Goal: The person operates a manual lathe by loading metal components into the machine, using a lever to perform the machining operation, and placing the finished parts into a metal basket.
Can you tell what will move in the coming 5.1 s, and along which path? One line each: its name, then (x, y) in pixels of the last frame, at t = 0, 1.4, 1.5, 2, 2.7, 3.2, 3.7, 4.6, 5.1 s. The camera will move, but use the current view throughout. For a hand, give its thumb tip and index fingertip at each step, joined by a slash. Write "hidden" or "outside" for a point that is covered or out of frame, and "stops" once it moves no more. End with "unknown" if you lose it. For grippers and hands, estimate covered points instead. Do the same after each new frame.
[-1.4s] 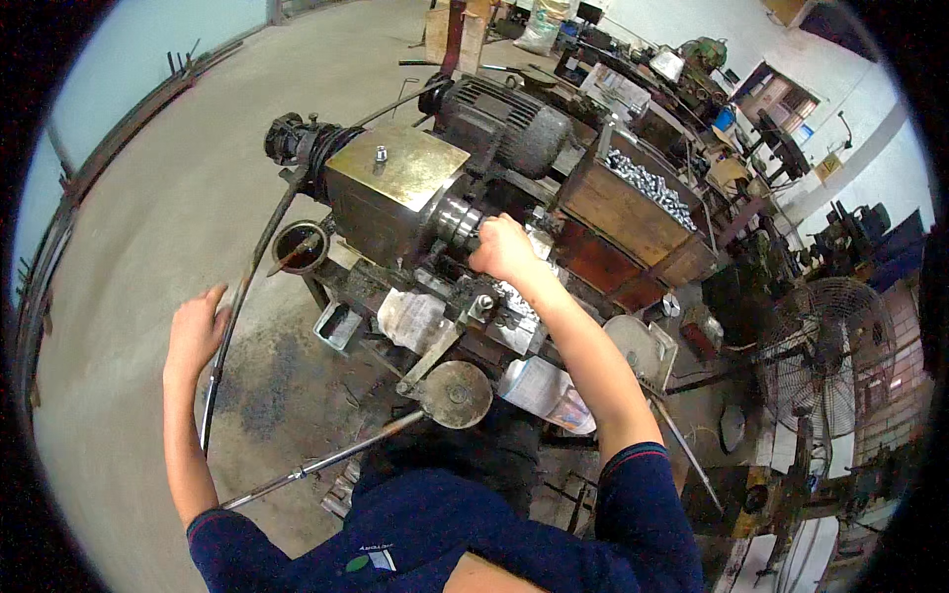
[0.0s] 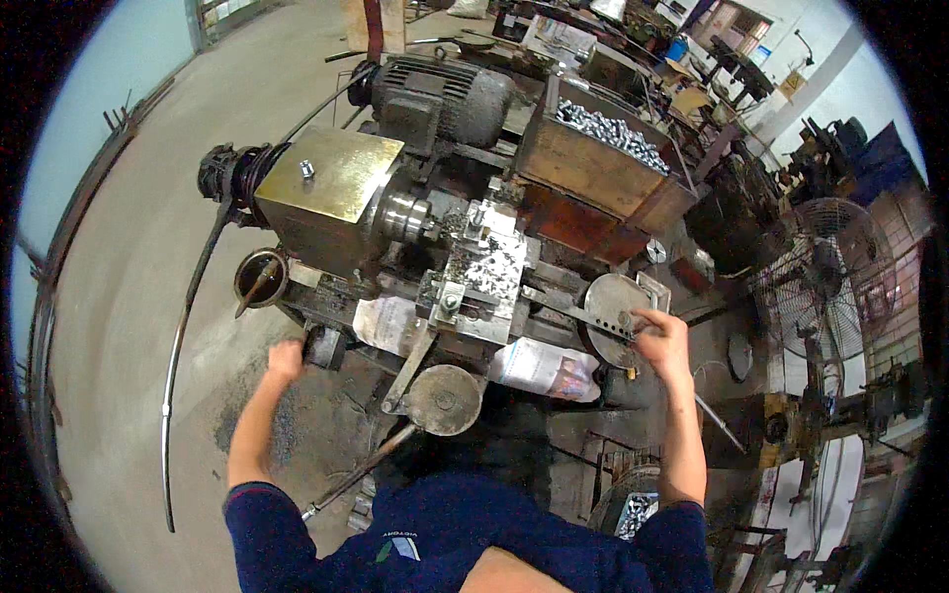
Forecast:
long curved metal clamping lever: (184, 323) (184, 323) (184, 323) (184, 323) (184, 323) (206, 323) (209, 317) (217, 301) hidden
straight steel feed lever on a disc: (712, 417) (637, 422) (656, 427) (694, 382) (700, 401) stops
lathe tool carriage covered in chips: (485, 270) (448, 265) (450, 270) (451, 271) (490, 268) stops
left hand: (300, 360)/(301, 346) (281, 364)/(276, 356) (279, 351)/(272, 340) (309, 347)/(292, 347) (237, 317)/(234, 303) (211, 362)/(194, 371) (225, 351)/(226, 350) (216, 334)/(219, 336) (222, 330)/(221, 325)
right hand: (643, 339)/(637, 312) (636, 462)/(645, 462) (658, 450)/(668, 450) (694, 385)/(700, 381) (587, 315)/(593, 279) (425, 259)/(426, 241) (523, 179)/(536, 161) (704, 447)/(704, 452) (661, 529)/(662, 531)

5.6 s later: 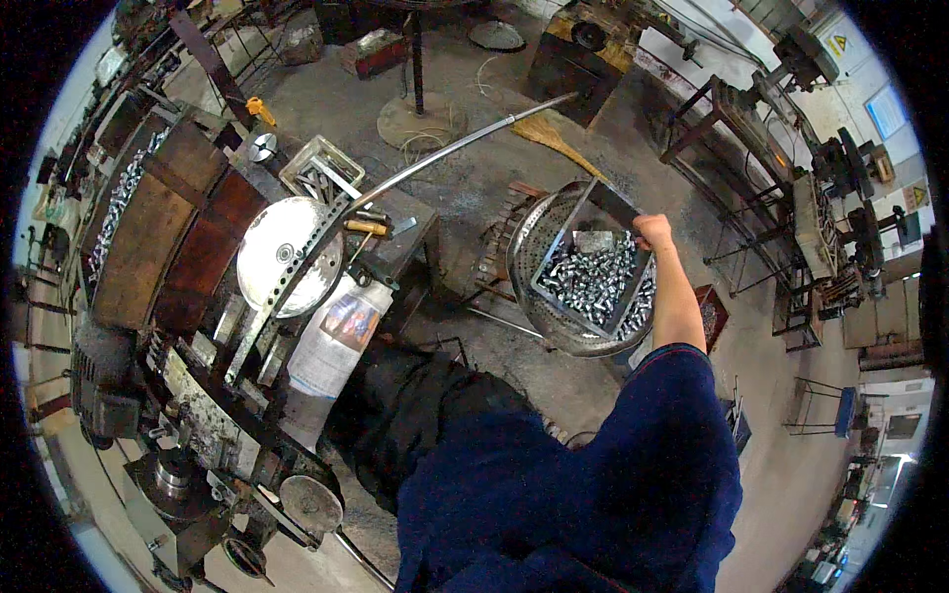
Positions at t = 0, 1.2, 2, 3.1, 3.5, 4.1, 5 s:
lathe tool carriage covered in chips: (208, 415) (208, 415) (208, 415) (208, 415) (208, 415) (208, 415) (248, 352)
small shiny metal fitting: hidden hidden (249, 490) (174, 446) (173, 455) (171, 467) (171, 467)
grey rectangular bin of metal fittings: (596, 267) (565, 303) stops
left hand: outside (256, 555)/(237, 534) (250, 494)/(268, 484) outside outside outside (332, 557)/(325, 556)
right hand: (637, 221)/(640, 230) (447, 255)/(426, 237) (298, 499)/(262, 501) (197, 447)/(188, 437) (190, 462)/(186, 448) (178, 467)/(171, 460) (481, 156)/(486, 140)

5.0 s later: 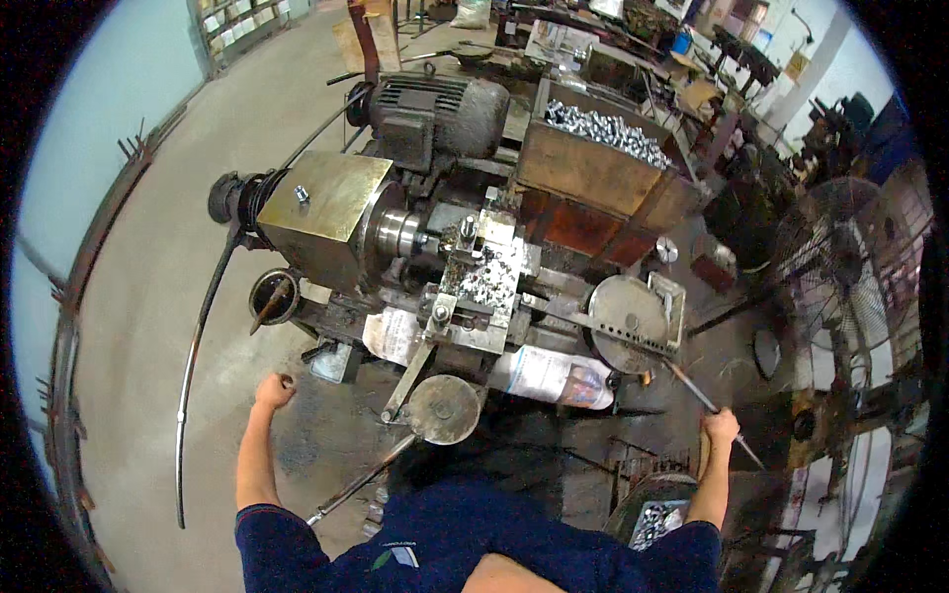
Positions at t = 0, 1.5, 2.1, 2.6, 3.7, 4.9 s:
long curved metal clamping lever: (194, 348) (194, 348) (194, 348) (188, 356) (227, 321) (209, 323)
straight steel feed lever on a disc: (713, 408) (720, 388) (720, 399) stops
small shiny metal fitting: (429, 240) (429, 240) (429, 240) (408, 242) hidden hidden
left hand: (293, 392)/(289, 382) (332, 361)/(318, 367) (317, 374)/(310, 368) (197, 360)/(187, 360) (236, 360)/(235, 358) (226, 356)/(225, 363)
right hand: (709, 418)/(720, 415) (725, 390)/(728, 390) (658, 394)/(682, 363) (429, 277)/(429, 259) (636, 282)/(640, 247) (684, 534)/(689, 539)

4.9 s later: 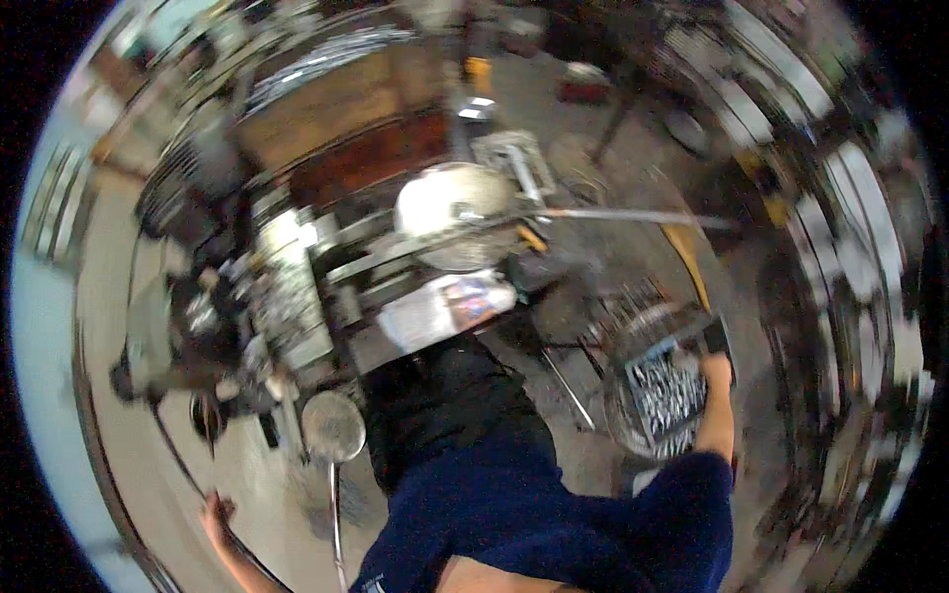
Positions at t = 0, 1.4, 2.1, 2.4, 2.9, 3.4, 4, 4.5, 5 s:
long curved metal clamping lever: (190, 477) (196, 540) (174, 512) (211, 519) (191, 526) (184, 502) stops
straight steel feed lever on a disc: (638, 216) (638, 216) (638, 216) (638, 216) (638, 216) (638, 216) (646, 234) (576, 310) (612, 272)
lathe tool carriage covered in chips: (288, 289) (288, 289) (288, 289) (288, 289) (288, 289) (288, 289) (340, 267) (310, 281) (317, 285)
small shiny metal fitting: hidden (311, 358) (246, 281) (246, 283) (242, 279) (246, 293) stops
left hand: (217, 490)/(222, 494) (294, 384)/(294, 359) (193, 490)/(182, 478) (244, 521)/(238, 521) (208, 534)/(205, 531) (282, 444)/(269, 439) (286, 469)/(279, 463) (294, 478)/(290, 472) (271, 446)/(261, 437)
right hand: (709, 359)/(718, 359) (343, 432)/(300, 406) (256, 317)/(252, 300) (246, 315)/(247, 299) (231, 311)/(237, 296) (380, 240)/(364, 220) (646, 245)/(652, 231) (604, 362)/(614, 349) (635, 290)/(649, 284)

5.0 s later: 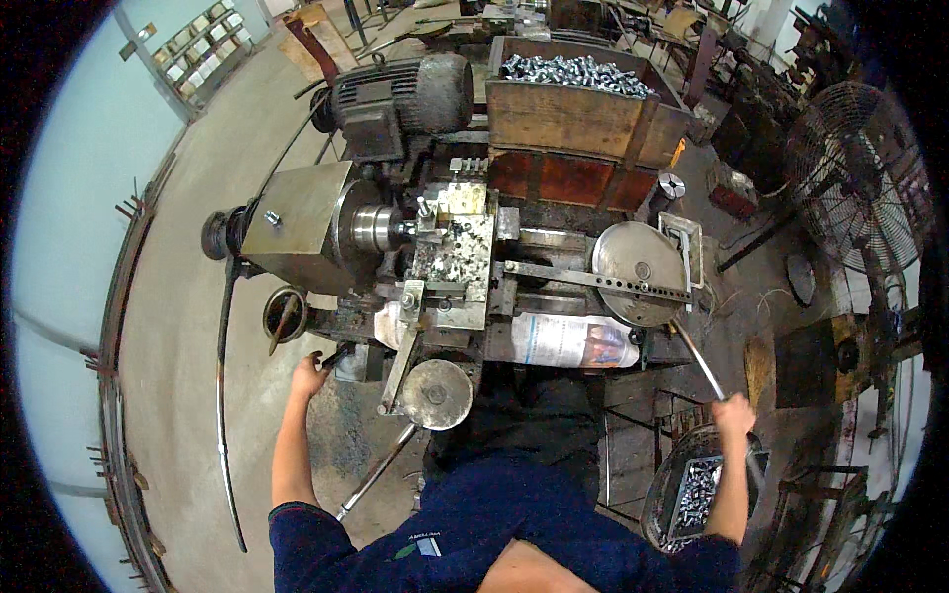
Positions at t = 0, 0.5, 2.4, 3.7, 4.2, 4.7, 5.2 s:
long curved metal clamping lever: (221, 371) (221, 371) (243, 362) (250, 354) (243, 367) (252, 388) (253, 386)
straight steel feed lever on a disc: (710, 381) (760, 335) (753, 354) stops
lathe tool carriage covered in chips: (460, 255) (480, 253) (469, 262) stops
left hand: (327, 366)/(321, 354) (349, 366)/(338, 362) (261, 382)/(263, 380) (244, 365)/(247, 370) (255, 373)/(258, 370) (271, 414)/(259, 410) (269, 417)/(258, 417)
right hand: (720, 405)/(731, 405) (754, 331)/(761, 327) (579, 146)/(570, 97) (734, 496)/(733, 504) (748, 421)/(743, 420) (423, 258)/(421, 238) (409, 252)/(414, 238)

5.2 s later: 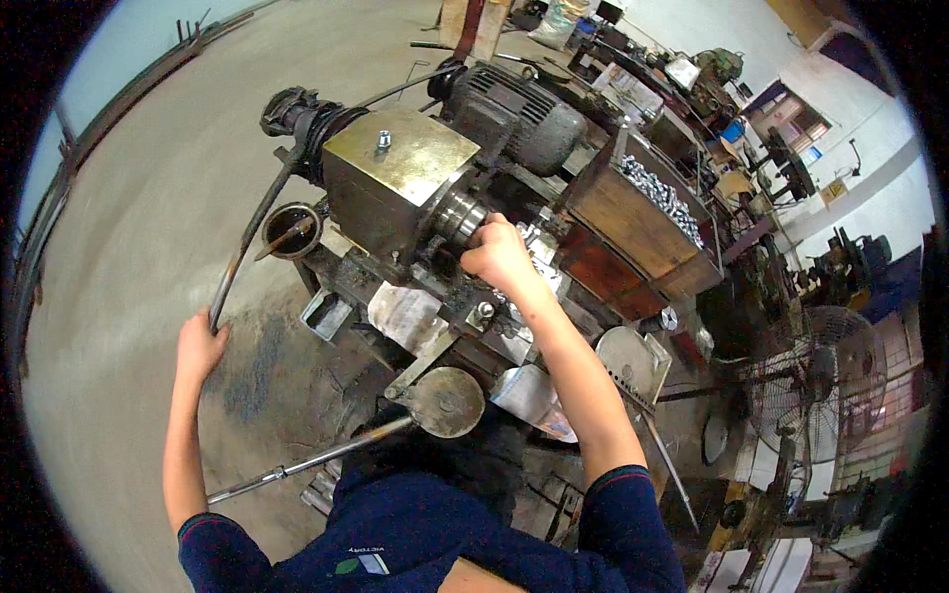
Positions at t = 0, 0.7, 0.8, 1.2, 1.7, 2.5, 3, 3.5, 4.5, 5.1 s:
long curved metal clamping lever: (225, 289) (174, 257) (196, 250) (196, 250) (196, 250) (196, 250) (196, 250) (196, 250) (228, 261) (234, 251)
straight steel feed lever on a disc: (670, 467) (670, 467) (670, 467) (670, 467) (653, 477) (603, 475) (675, 467) (677, 466) (709, 477) (709, 477)
lathe tool carriage covered in chips: (515, 308) (515, 308) (515, 308) (515, 308) (493, 282) (486, 275) (487, 284) (490, 284) (543, 289) (543, 289)
left hand: (223, 331)/(210, 324) (184, 260)/(181, 246) (228, 266)/(221, 249) (297, 309)/(303, 296) (265, 338)/(263, 325) (285, 330)/(283, 319) (321, 309)/(306, 300) (317, 320)/(306, 313) (225, 303)/(207, 299) (236, 283)/(235, 281)
right hand: (473, 259)/(481, 249) (507, 274)/(512, 257) (546, 301)/(550, 282) (646, 422)/(650, 408) (646, 491)/(655, 491) (588, 519)/(594, 520) (672, 472)/(679, 469) (651, 466)/(678, 458) (465, 267)/(470, 251) (649, 253)/(667, 222)

